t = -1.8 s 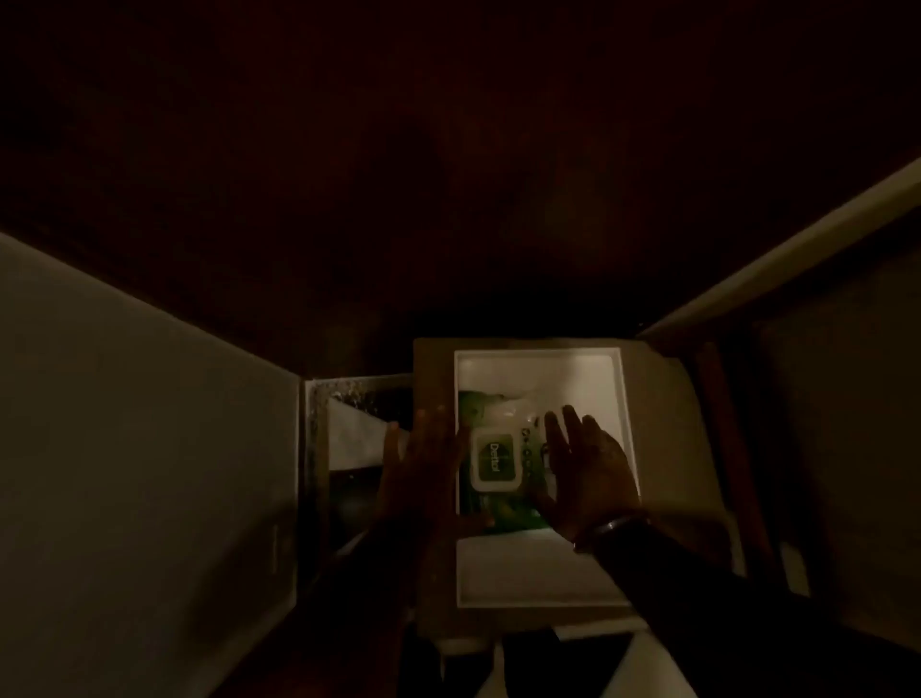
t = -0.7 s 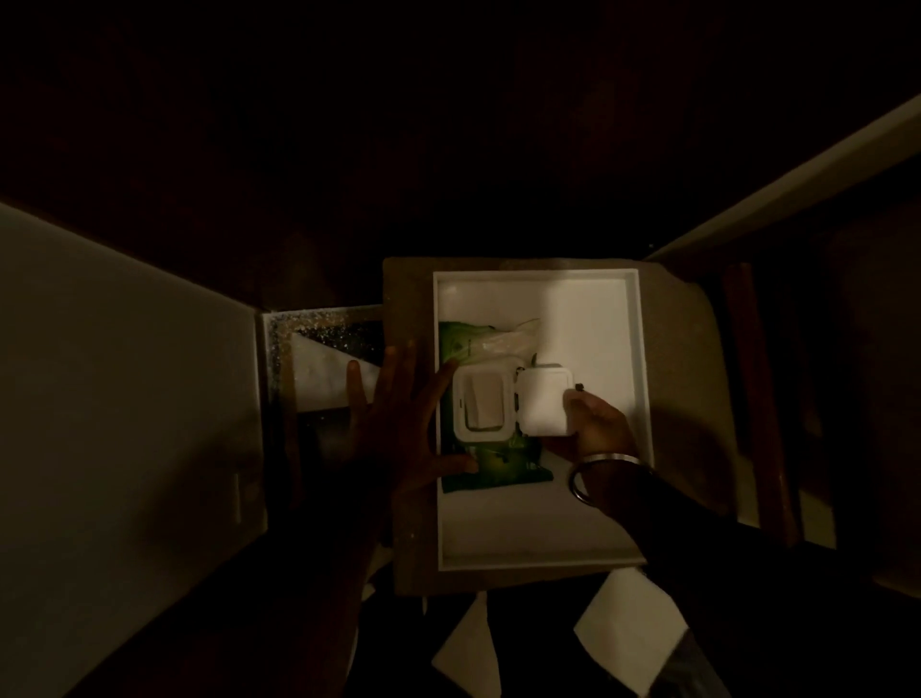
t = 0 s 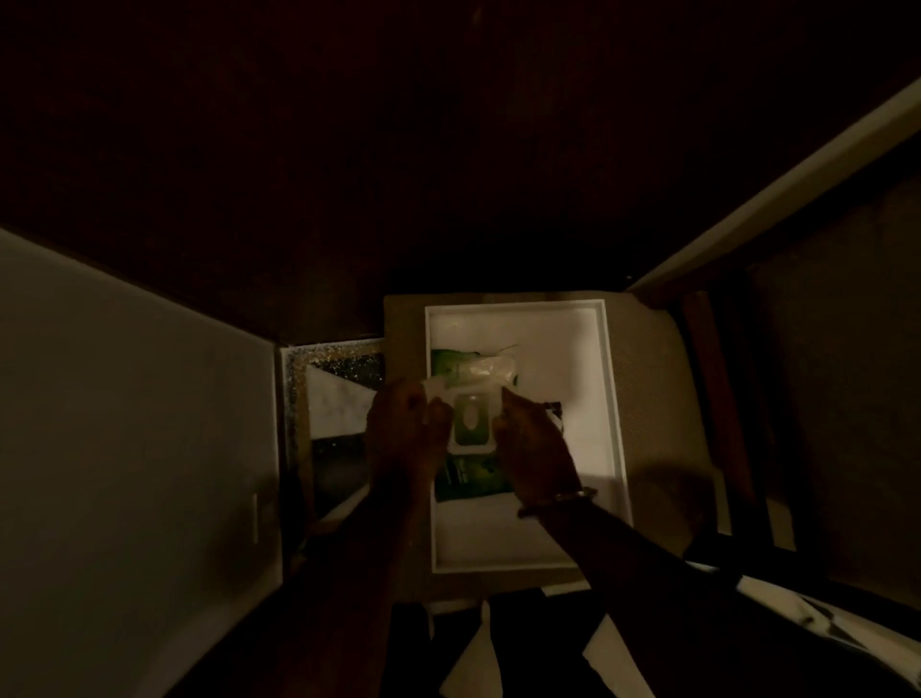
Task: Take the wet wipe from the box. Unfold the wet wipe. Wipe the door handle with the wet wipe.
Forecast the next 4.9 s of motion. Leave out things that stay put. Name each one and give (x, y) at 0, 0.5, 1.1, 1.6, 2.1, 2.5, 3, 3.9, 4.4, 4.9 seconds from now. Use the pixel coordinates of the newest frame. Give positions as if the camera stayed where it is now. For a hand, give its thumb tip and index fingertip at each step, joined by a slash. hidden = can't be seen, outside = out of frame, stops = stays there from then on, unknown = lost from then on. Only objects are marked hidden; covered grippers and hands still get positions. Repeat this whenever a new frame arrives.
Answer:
white wet wipe: (437, 390) (334, 412) hidden hidden hidden hidden hidden hidden hidden hidden
left hand: (438, 396)/(429, 399) (308, 394)/(317, 380) unknown
right hand: (493, 418)/(489, 393) (412, 405)/(409, 392) unknown

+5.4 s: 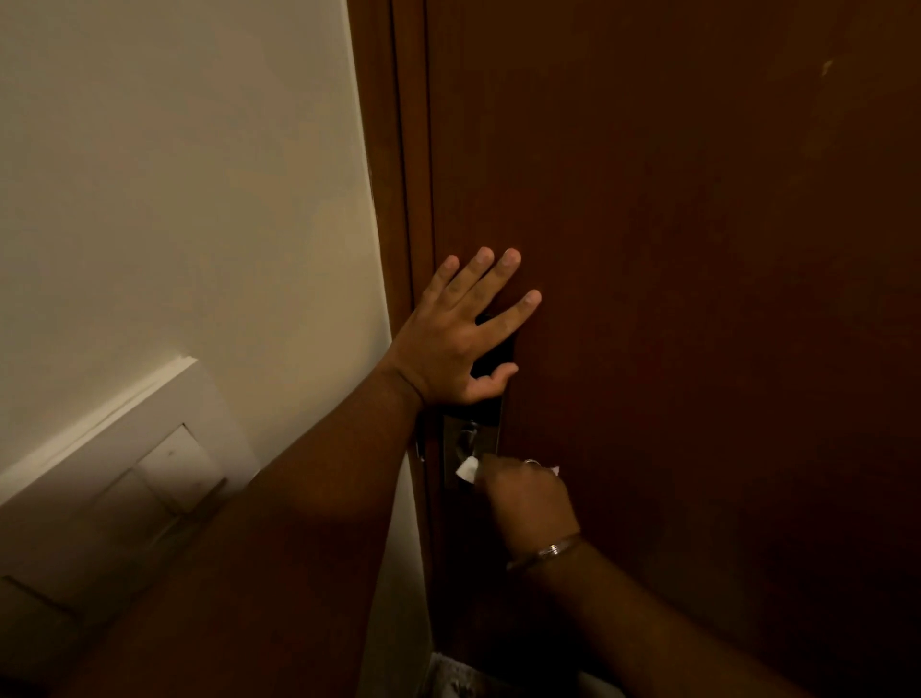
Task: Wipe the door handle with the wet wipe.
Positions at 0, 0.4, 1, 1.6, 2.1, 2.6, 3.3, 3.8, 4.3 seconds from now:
white wet wipe: (471, 469) (517, 488) (536, 473) (543, 483) (462, 491) (511, 497) (467, 481) (471, 444) (465, 444)
right hand: (477, 472)/(483, 468) (537, 515)/(539, 502) (556, 501)/(545, 474) (588, 511)/(566, 464) (481, 498)/(477, 456) (513, 483)/(508, 479) (490, 488)/(477, 453) (480, 489)/(464, 449) (478, 493)/(467, 453)

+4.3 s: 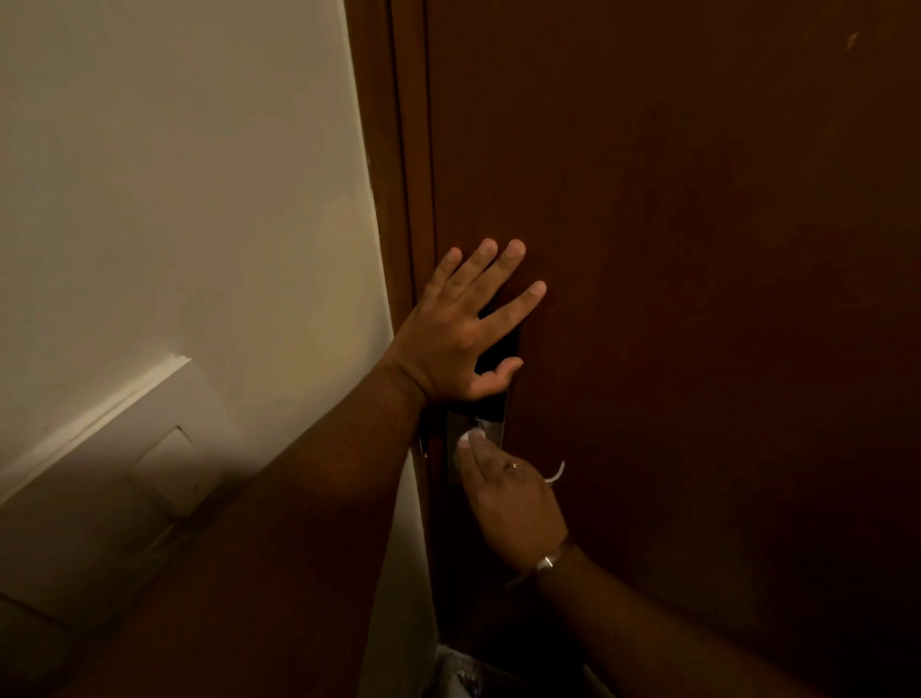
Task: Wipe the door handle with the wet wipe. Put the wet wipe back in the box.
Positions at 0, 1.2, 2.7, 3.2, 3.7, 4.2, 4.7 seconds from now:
white wet wipe: (469, 440) (464, 448) hidden (530, 483) (506, 478) (810, 601) outside
left hand: (514, 345)/(528, 272) (515, 344)/(531, 272) (514, 347)/(531, 273) (515, 346)/(530, 275) (513, 346)/(530, 274) (627, 492)/(658, 426) outside
right hand: (482, 490)/(471, 449) (487, 491)/(466, 443) (445, 464)/(440, 451) (561, 513)/(534, 473) (536, 495)/(514, 475) (846, 552)/(795, 566) outside

